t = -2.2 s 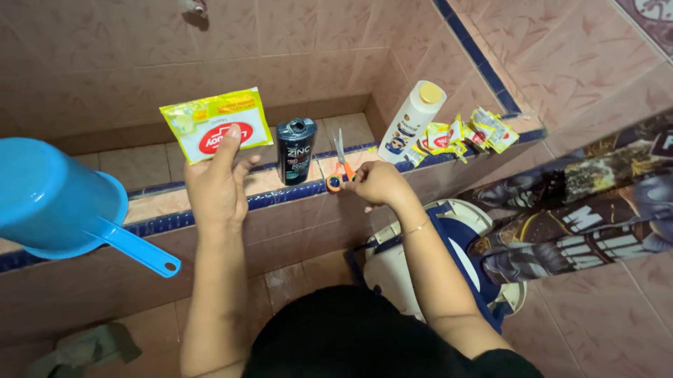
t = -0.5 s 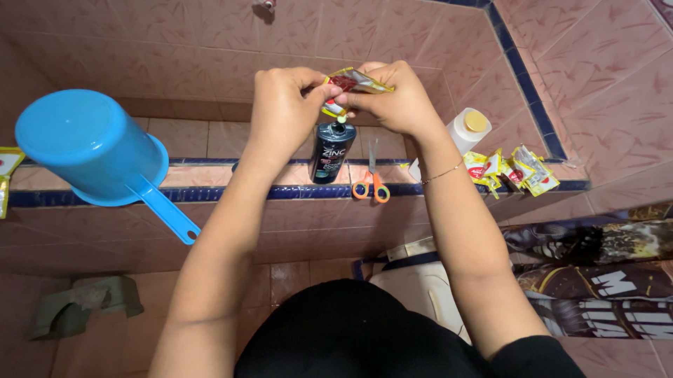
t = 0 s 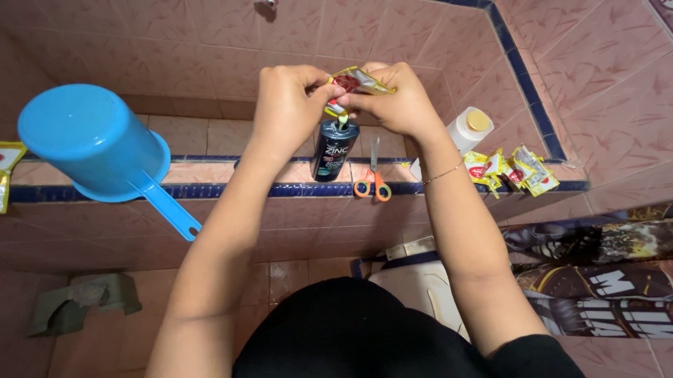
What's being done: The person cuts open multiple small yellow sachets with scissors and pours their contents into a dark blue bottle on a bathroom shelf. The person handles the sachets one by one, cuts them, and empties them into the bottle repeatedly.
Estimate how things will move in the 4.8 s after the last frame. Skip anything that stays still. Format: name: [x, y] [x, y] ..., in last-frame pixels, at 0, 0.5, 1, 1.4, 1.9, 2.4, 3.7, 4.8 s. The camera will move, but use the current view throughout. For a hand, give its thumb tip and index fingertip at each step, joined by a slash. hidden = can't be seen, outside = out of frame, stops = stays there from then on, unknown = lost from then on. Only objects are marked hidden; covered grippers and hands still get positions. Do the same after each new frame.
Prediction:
left hand: [337, 84]/[333, 80] [338, 84]/[334, 79] [338, 86]/[334, 80] [340, 95]/[338, 82] [338, 95]/[344, 68] [345, 98]/[341, 87] [347, 112]/[341, 105] [351, 122]/[344, 89]
right hand: [341, 102]/[342, 95] [339, 104]/[339, 92] [341, 108]/[340, 96] [345, 110]/[342, 100] [345, 106]/[343, 97] [358, 93]/[357, 82] [356, 79]/[353, 75] [349, 77]/[348, 73]

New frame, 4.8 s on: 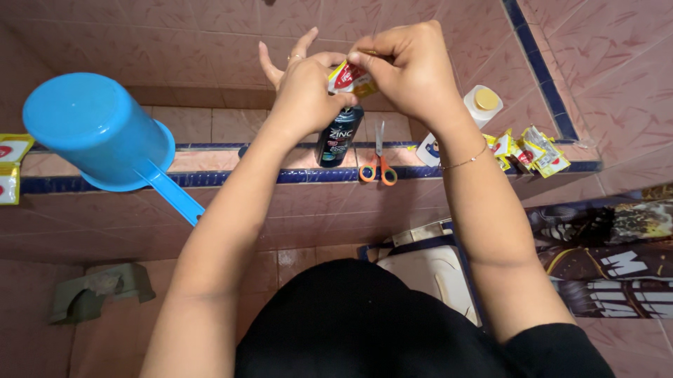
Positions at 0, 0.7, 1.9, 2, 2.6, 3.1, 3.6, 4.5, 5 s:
yellow Lifebuoy sachet: [350, 78] [353, 81] [367, 88] [366, 88] [373, 72] [362, 78] [357, 71] [354, 65] [354, 67]
left hand: [358, 104]/[350, 69] [357, 110]/[339, 89] [370, 79]/[357, 78] [368, 82]/[356, 81] [357, 81]/[351, 85] [364, 90]/[361, 84] [363, 95]/[356, 60] [352, 90]/[350, 81] [353, 92]/[350, 83]
right hand: [356, 54]/[355, 50] [356, 53]/[356, 49] [376, 56]/[373, 52] [378, 54]/[374, 50] [378, 60]/[379, 55] [370, 59]/[368, 59] [383, 62]/[367, 55] [362, 45]/[355, 45] [360, 44]/[358, 51]

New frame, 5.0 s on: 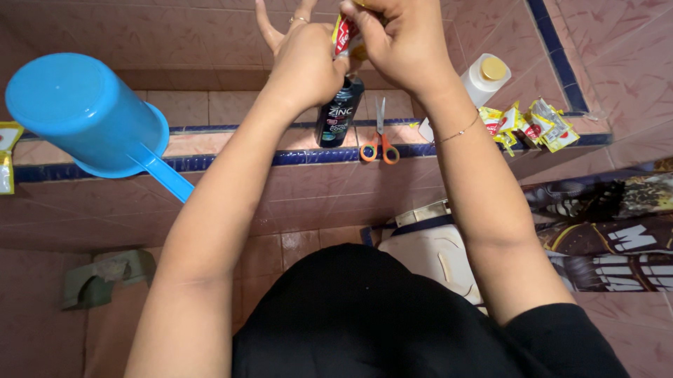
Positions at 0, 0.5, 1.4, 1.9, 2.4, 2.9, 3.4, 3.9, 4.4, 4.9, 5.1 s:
yellow Lifebuoy sachet: [346, 37] [368, 30] [386, 108] [390, 158] [350, 170] [371, 164] [398, 175] [401, 178] [361, 152] [333, 138] [323, 129]
orange-handled scissors: [380, 136] [380, 136] [380, 136] [380, 136] [386, 129] [395, 147] [428, 179] [424, 183] [398, 142] [382, 135] [386, 138]
left hand: [346, 65]/[344, 55] [357, 97]/[346, 86] [389, 84]/[380, 81] [403, 163]/[397, 144] [356, 176]/[351, 161] [369, 158]/[370, 156] [396, 166]/[398, 168] [401, 169]/[399, 168] [372, 156]/[364, 144] [330, 140]/[315, 130] [308, 125]/[305, 119]
right hand: [351, 9]/[349, 17] outside [405, 99]/[398, 97] [416, 132]/[410, 136] [373, 148]/[398, 152] [400, 170]/[410, 165] [431, 211]/[436, 191] [431, 211]/[439, 199] [402, 165]/[418, 165] [384, 157]/[407, 153] [389, 162]/[408, 157]

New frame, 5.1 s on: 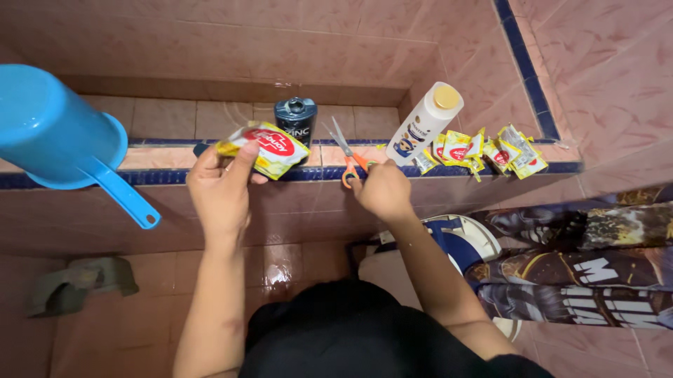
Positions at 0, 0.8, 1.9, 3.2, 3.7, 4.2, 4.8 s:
yellow Lifebuoy sachet: [266, 148] [250, 144] [312, 64] [306, 74] [304, 74] stops
left hand: [249, 143]/[249, 137] [229, 129]/[233, 127] [291, 60]/[286, 58] [287, 65]/[286, 58] [285, 64]/[284, 60] [285, 74]/[285, 59] [282, 76]/[291, 59]
right hand: [350, 181]/[371, 177] [343, 181]/[361, 158] [300, 70]/[300, 63] [310, 92]/[300, 84] [309, 97]/[303, 90] [317, 96]/[303, 88] [312, 90]/[304, 85]

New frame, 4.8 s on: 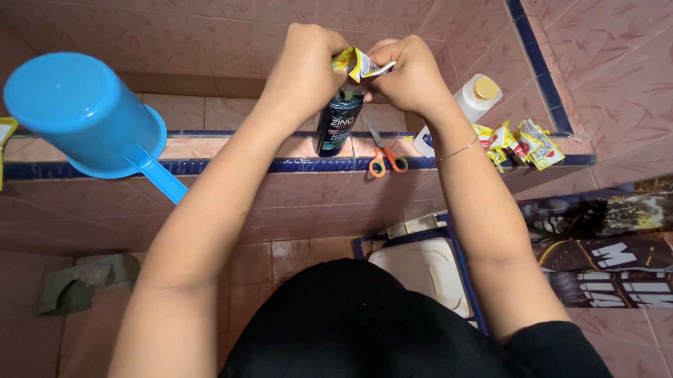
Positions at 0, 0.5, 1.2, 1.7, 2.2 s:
left hand: [341, 65]/[351, 48] [341, 66]/[344, 54] [348, 68]/[346, 59] [342, 65]/[341, 61] [348, 70]/[337, 65]
right hand: [363, 80]/[356, 75] [362, 78]/[354, 73] [363, 80]/[356, 72] [363, 81]/[360, 78] [363, 64]/[359, 51]

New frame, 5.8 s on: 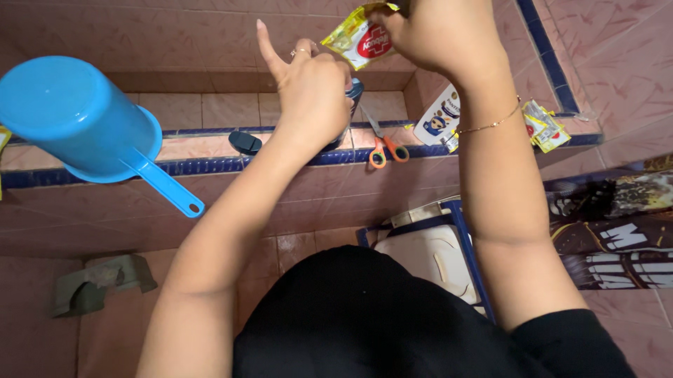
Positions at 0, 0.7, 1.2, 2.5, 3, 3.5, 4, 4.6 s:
yellow Lifebuoy sachet: [362, 37] [375, 40] [365, 57] [362, 44] [359, 43] [359, 41] [369, 34] [373, 43]
left hand: [341, 99]/[340, 91] [348, 99]/[325, 56] [356, 56]/[342, 63] [365, 70]/[358, 24] [360, 75]/[352, 46] [353, 75]/[352, 60] [347, 55]/[349, 80] [356, 36]/[337, 94]
right hand: [381, 20]/[391, 6] [392, 28]/[390, 15] [395, 35]/[371, 21] [381, 29]/[367, 18] [376, 24]/[366, 17] [381, 21]/[369, 9] [408, 10]/[405, 6] [409, 18]/[411, 15]

